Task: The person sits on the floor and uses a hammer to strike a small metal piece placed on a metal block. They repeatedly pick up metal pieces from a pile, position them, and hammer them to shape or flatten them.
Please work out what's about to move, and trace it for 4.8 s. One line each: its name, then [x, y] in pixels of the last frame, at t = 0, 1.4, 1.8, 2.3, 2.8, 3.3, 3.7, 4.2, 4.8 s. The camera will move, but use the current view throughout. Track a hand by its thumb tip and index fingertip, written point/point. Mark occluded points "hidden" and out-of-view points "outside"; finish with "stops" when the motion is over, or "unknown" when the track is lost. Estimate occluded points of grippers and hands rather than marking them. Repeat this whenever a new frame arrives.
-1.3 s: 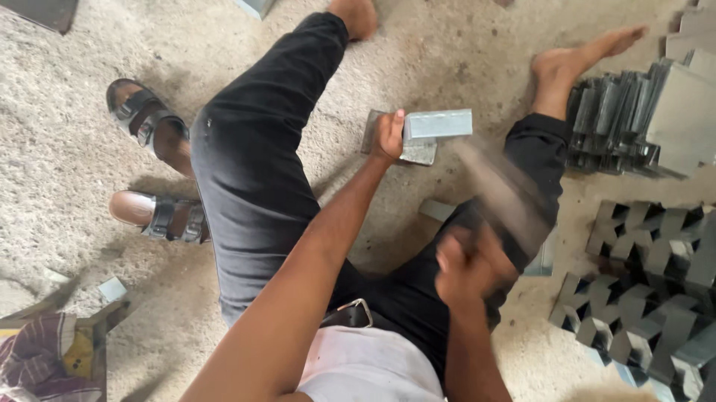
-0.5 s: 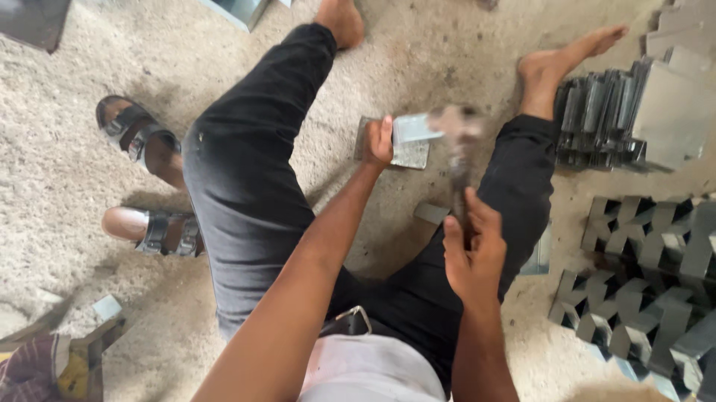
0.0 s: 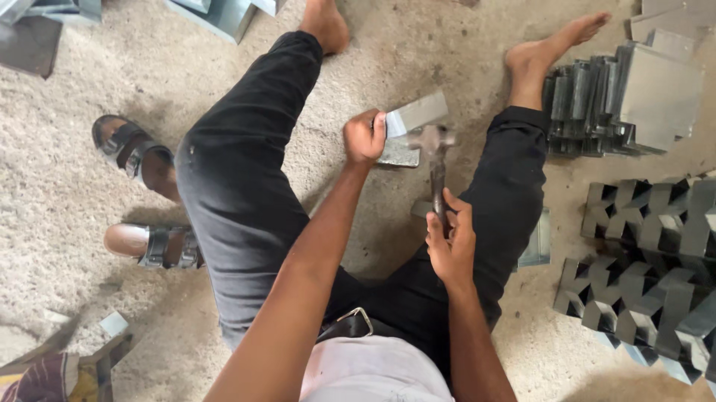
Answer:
hammer: [437, 179] [438, 143] [433, 166] [444, 187] [432, 172] [428, 194] [421, 189] [428, 188] [425, 172]
shallow sheet metal tray: [414, 116] [373, 148] [375, 148] [393, 172] [380, 154] [375, 162] [370, 159] [371, 159] [370, 153]
left hand: [383, 114]/[378, 128] [403, 155]/[387, 101] [403, 129]/[374, 93] [374, 140]/[363, 133] [363, 140]/[353, 119] [359, 148]/[357, 129] [350, 150]/[349, 126] [325, 116]/[327, 111] [349, 138]/[352, 108]
right hand: [429, 215]/[443, 193] [431, 172]/[443, 152] [430, 179]/[439, 164] [432, 195]/[448, 185] [416, 177]/[436, 165] [416, 193]/[418, 189] [410, 192]/[413, 192] [415, 193]/[420, 184] [408, 193]/[431, 167]

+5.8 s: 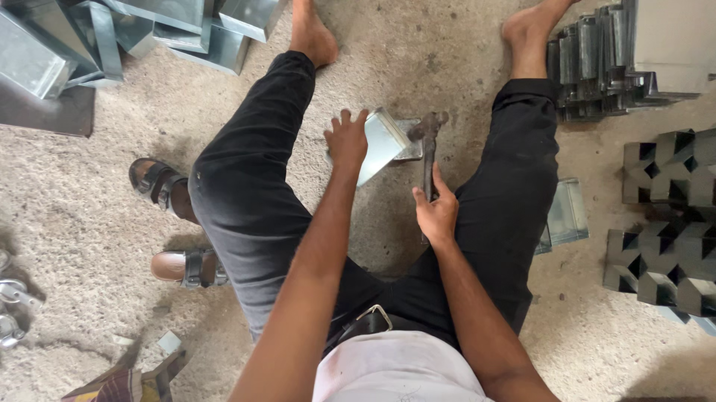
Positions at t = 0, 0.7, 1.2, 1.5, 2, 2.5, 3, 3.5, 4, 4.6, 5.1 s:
hammer: [428, 168] [422, 175] [404, 165] [404, 163] [406, 168] [415, 170] [409, 174] [401, 178] [438, 183] [430, 179] [427, 181]
shallow sheet metal tray: [376, 145] [372, 112] [408, 108] [403, 111] [398, 122] [394, 129] [398, 130] [397, 127] [396, 109] [374, 133] [347, 92]
left hand: [355, 129]/[365, 110] [340, 103]/[344, 80] [388, 137]/[403, 107] [382, 144]/[397, 113] [380, 145]/[395, 120] [379, 143]/[391, 120] [373, 138]/[391, 122] [375, 139]/[390, 118] [382, 141]/[356, 106] [353, 136]/[344, 125] [332, 112]/[321, 110]
right hand: [415, 189]/[436, 163] [409, 194]/[427, 167] [402, 173]/[407, 179] [405, 169]/[403, 176] [405, 172]/[403, 180] [411, 165]/[409, 172] [406, 172]/[405, 181] [405, 174]/[402, 195] [433, 178]/[427, 197] [426, 178]/[423, 196] [417, 191]/[419, 190]

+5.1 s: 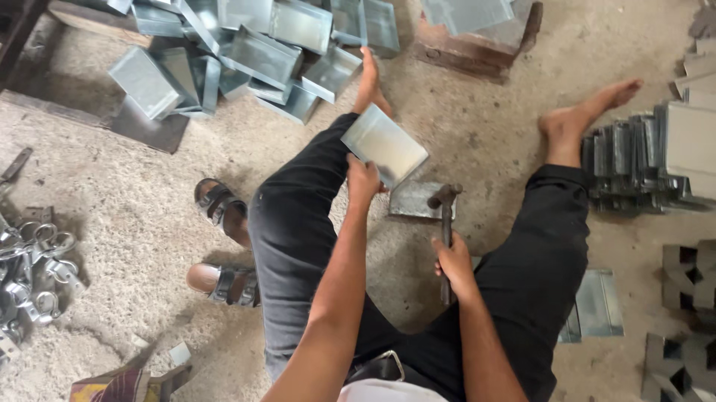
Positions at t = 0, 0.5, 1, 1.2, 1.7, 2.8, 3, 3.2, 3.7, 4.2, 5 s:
hammer: [446, 232] [437, 234] [458, 241] [458, 241] [458, 241] [447, 227] [440, 242] [465, 246] [467, 219] [464, 218] [471, 243]
shallow sheet metal tray: [385, 146] outside hidden hidden hidden hidden hidden hidden hidden hidden hidden
shallow sheet metal tray: [569, 326] [569, 326] [569, 326] [569, 326] [572, 319] [393, 198] [386, 201] [387, 206] [402, 224] [400, 221] [406, 192]
left hand: [370, 161]/[360, 159] [278, 103]/[240, 82] [373, 181]/[377, 164] [377, 182]/[376, 165] [376, 185]/[373, 167] [382, 185]/[381, 174] [374, 183]/[376, 170] [382, 185]/[389, 176] [407, 205]/[423, 194] [403, 201]/[424, 193] [414, 193]/[433, 178]
right hand: [435, 239]/[438, 239] [434, 249]/[436, 235] [625, 260]/[657, 246] [629, 307]/[660, 304] [545, 305]/[549, 310] [437, 220]/[443, 208] [439, 250]/[441, 241] [454, 241]/[462, 230] [451, 236]/[469, 212] [452, 237]/[462, 212] [456, 239]/[478, 221]

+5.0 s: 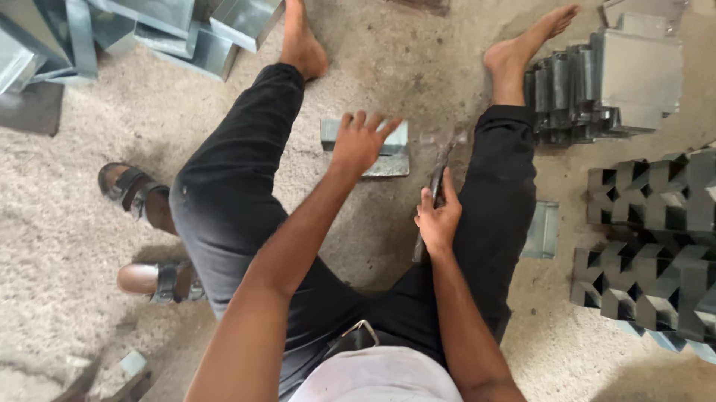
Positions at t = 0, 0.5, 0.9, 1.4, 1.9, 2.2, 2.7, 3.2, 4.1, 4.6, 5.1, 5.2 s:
hammer: [435, 188] [431, 164] [466, 149] [426, 183] [416, 163] [409, 164] [421, 164] [420, 188] [438, 211] [556, 247] [431, 181] [403, 183]
shallow sheet metal tray: [364, 136] [361, 139] [360, 141] [356, 134] [393, 130] [397, 125] [392, 119] [368, 152] [369, 148] [399, 135] [397, 130] [399, 128]
left hand: [374, 138]/[395, 120] [377, 137]/[377, 130] [377, 134]/[378, 127] [368, 127]/[372, 118] [376, 144]/[375, 128] [377, 145]/[375, 125] [370, 136]/[370, 118] [387, 158]/[377, 129] [387, 121]/[371, 133] [365, 120]/[371, 138] stops
right hand: [424, 189]/[445, 167] [432, 179]/[445, 151] [445, 174]/[472, 150] [416, 196]/[430, 170] [400, 191]/[415, 154] [395, 189]/[406, 152] [410, 187]/[420, 153] [415, 195]/[428, 171] [426, 220]/[443, 193] [479, 255]/[492, 228] [413, 219]/[427, 190] [405, 213]/[411, 189]

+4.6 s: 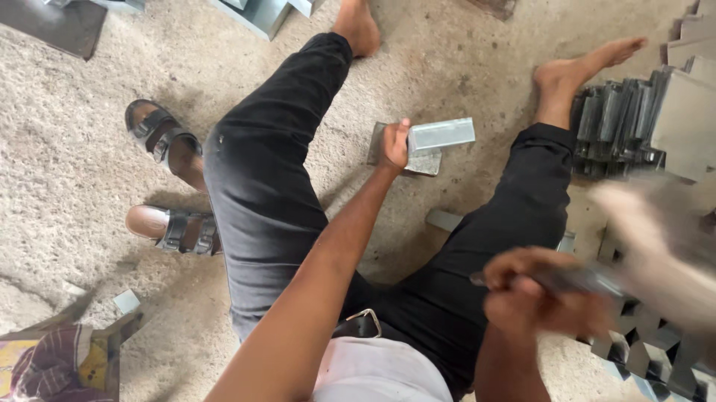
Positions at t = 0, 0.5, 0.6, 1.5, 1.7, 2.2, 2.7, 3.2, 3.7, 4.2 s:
hammer: [593, 279] [468, 188] [438, 185] [459, 195] [458, 194] [483, 165] [473, 177] [466, 168] [468, 173] [464, 163]
shallow sheet metal tray: [441, 135] [439, 130] [442, 128] [399, 140] [391, 138] [391, 154] [395, 132] [391, 130] [389, 133] [428, 123]
left hand: [407, 113]/[407, 133] [406, 115]/[406, 136] [406, 116]/[406, 136] [394, 177]/[421, 160] [416, 154]/[421, 138] [397, 134]/[414, 125] [410, 129]/[427, 114] [411, 127]/[414, 118] [409, 125]/[410, 122] [407, 138]/[406, 116]
right hand: [522, 274]/[539, 249] [451, 223]/[472, 197] [440, 216]/[453, 193] [452, 197]/[461, 185] [453, 196]/[463, 183] [462, 190]/[484, 175] [458, 186]/[477, 169] [463, 177]/[481, 159] [456, 181]/[472, 160] [449, 190]/[467, 167]

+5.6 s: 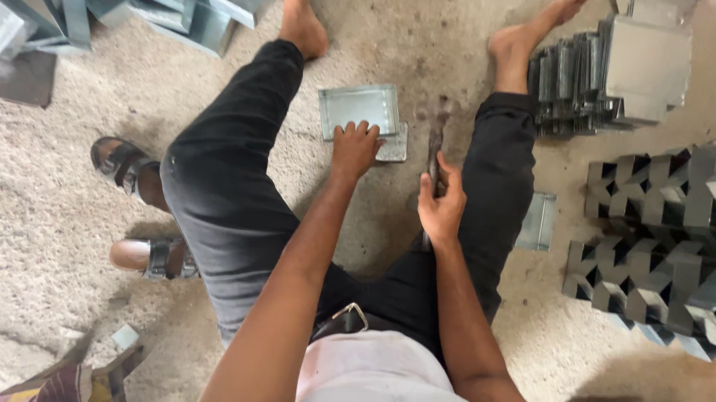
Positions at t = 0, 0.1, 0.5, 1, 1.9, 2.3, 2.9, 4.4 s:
hammer: [433, 162] [429, 160] [464, 165] [431, 193] [444, 173] [443, 156] [423, 165] [412, 160]
shallow sheet metal tray: [359, 112] [359, 113] [366, 132] [396, 101] [393, 111] [395, 112] [356, 151] [355, 149]
left hand: [382, 145]/[373, 138] [383, 142]/[372, 135] [387, 106]/[372, 121] [369, 95]/[366, 109] [359, 112]/[365, 125] [363, 111]/[366, 119] [385, 156]/[374, 103] [351, 131]/[324, 109]
right hand: [424, 174]/[439, 155] [420, 177]/[434, 159] [445, 187]/[468, 169] [419, 202]/[440, 178] [420, 206]/[442, 180] [433, 182]/[449, 155] [417, 173]/[430, 154] [407, 171]/[418, 152]

